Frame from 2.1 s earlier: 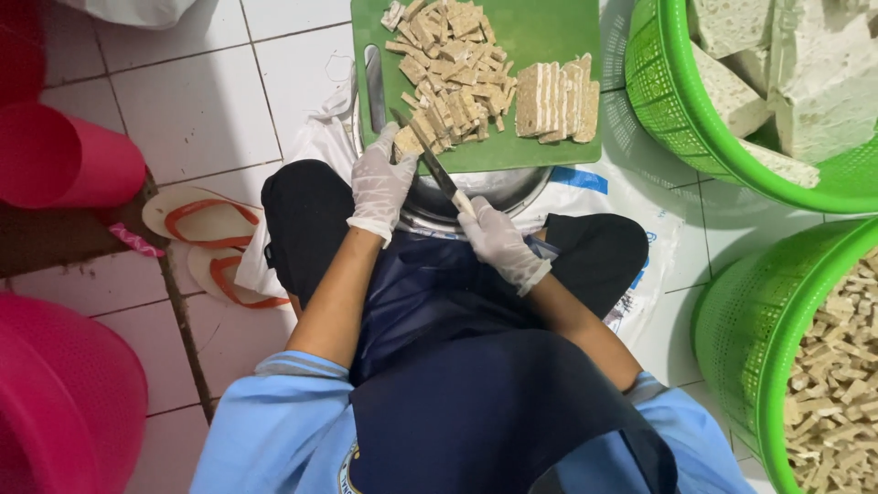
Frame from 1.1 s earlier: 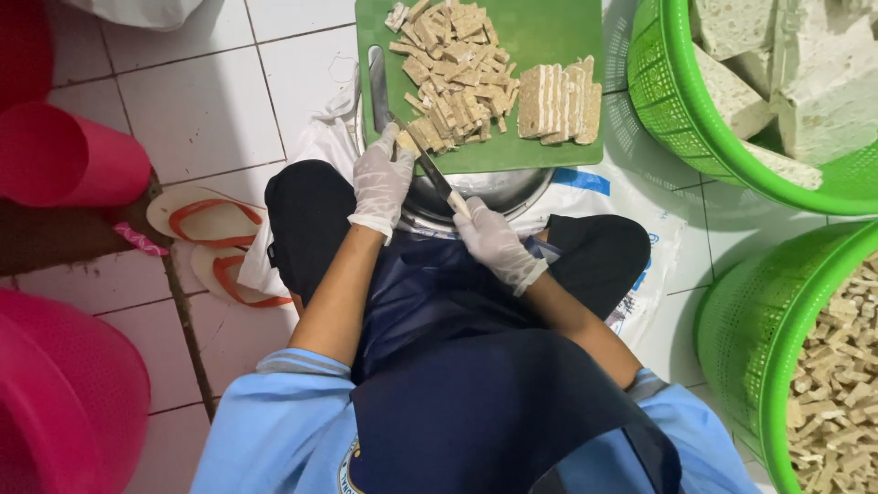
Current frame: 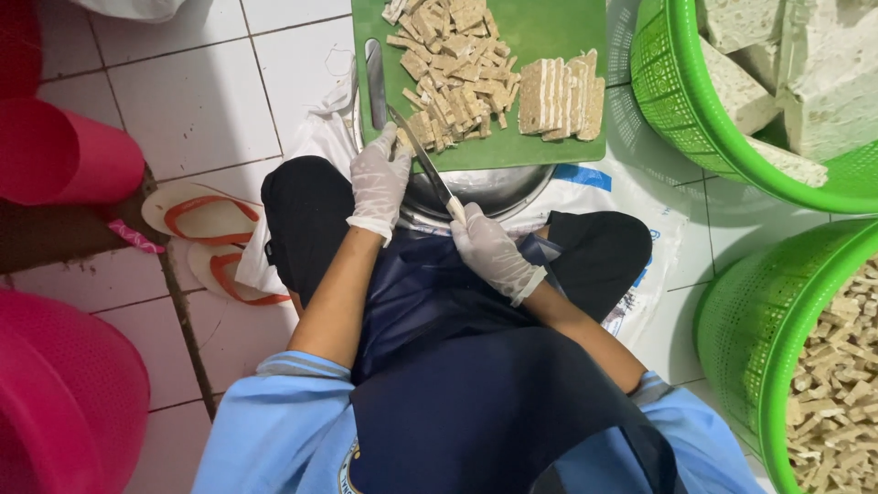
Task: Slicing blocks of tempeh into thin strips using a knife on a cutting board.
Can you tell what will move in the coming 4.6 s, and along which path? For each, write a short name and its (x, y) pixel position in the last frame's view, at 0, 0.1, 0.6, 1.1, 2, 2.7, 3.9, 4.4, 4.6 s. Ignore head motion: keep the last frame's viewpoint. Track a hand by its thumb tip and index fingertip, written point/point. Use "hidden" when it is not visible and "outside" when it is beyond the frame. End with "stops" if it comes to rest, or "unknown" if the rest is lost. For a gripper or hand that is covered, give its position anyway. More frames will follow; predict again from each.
white-handled knife: (434, 177) (431, 186) (443, 163) (484, 125) (568, 194) (567, 199) (429, 151) (456, 158) (459, 161)
small stack of tempeh slices: (403, 140) (404, 140) (404, 121) hidden hidden hidden hidden hidden hidden
stack of tempeh slices: (539, 97) (539, 97) (539, 97) (539, 97) (539, 97) (531, 88) (365, 130) (407, 127) (413, 134)
left hand: (405, 143)/(392, 123) (406, 145)/(393, 123) (410, 127)/(387, 96) (420, 89)/(410, 57) (462, 75)/(466, 47) (565, 117)/(529, 78) (374, 132)/(352, 106) (395, 144)/(395, 107) (410, 168)/(401, 123)
right hand: (451, 223)/(463, 223) (447, 224)/(458, 225) (459, 200)/(467, 202) (496, 186)/(509, 170) (576, 237)/(574, 215) (567, 242)/(568, 229) (447, 199)/(456, 191) (474, 213)/(479, 199) (470, 216)/(479, 199)

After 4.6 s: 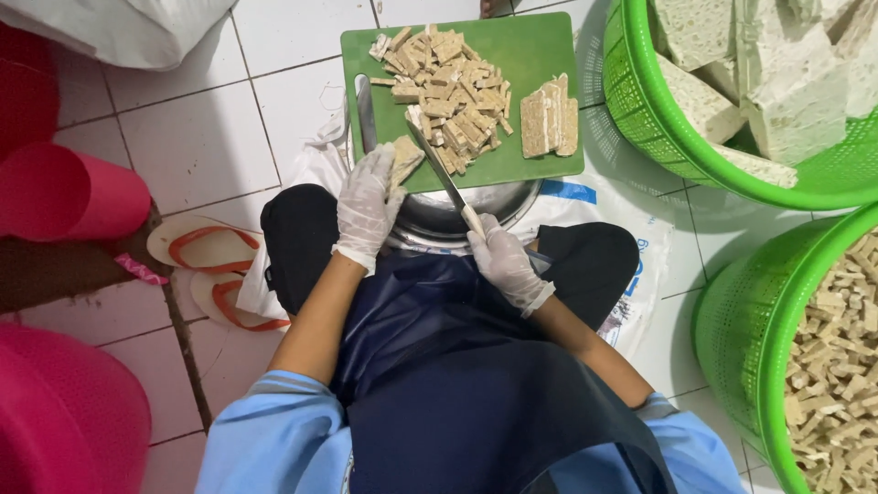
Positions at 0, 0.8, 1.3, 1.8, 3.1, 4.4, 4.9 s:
white-handled knife: (447, 181) (453, 186) (454, 187) (450, 190) (438, 187) stops
left hand: (402, 190)/(391, 149) (410, 182)/(397, 132) (402, 179)/(392, 122) (398, 185)/(377, 134) stops
right hand: (461, 232)/(469, 216) (470, 237)/(473, 222) (470, 238)/(474, 224) (472, 243)/(475, 229) (459, 227)/(470, 224) (449, 234)/(463, 235) (454, 235)/(467, 235)

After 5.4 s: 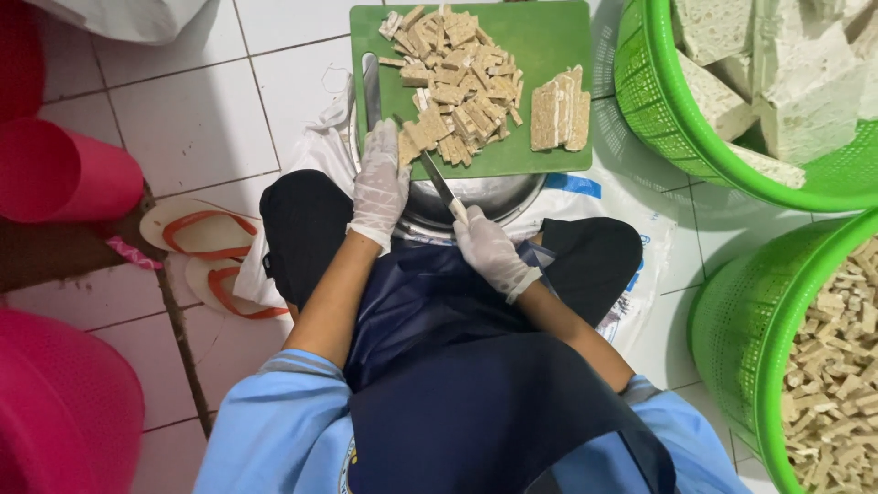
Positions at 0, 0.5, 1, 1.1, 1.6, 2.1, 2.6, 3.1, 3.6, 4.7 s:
white-handled knife: (438, 180) (439, 174) (437, 178) (436, 180) (433, 169) (427, 167) (430, 170) (431, 173) (419, 162) (421, 175)
left hand: (407, 167)/(391, 122) (386, 153)/(371, 134) (396, 155)/(378, 138) (396, 156)/(379, 138) (401, 156)/(383, 139) (403, 154)/(386, 137) (402, 155)/(386, 139) (396, 156)/(385, 141) stops
right hand: (455, 222)/(466, 223) (454, 226)/(463, 224) (458, 233)/(469, 229) (457, 228)/(470, 228) (457, 224)/(466, 218) (447, 208)/(457, 210) (452, 225)/(464, 218) (450, 227)/(462, 223) (441, 205)/(450, 204) (446, 220)/(456, 217)

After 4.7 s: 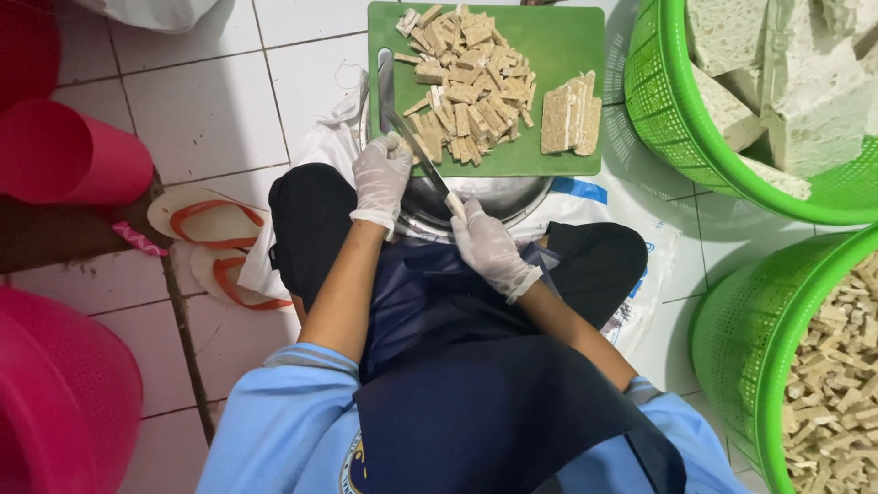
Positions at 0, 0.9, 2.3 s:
white-handled knife: (429, 169) (465, 132) (605, 199)
pile of tempeh strips: (469, 81) (467, 85) (489, 78)
left hand: (405, 148)/(398, 141) (415, 126)/(409, 112) (564, 139)/(565, 107)
right hand: (453, 214)/(463, 212) (482, 176)/(478, 184) (605, 247)/(598, 254)

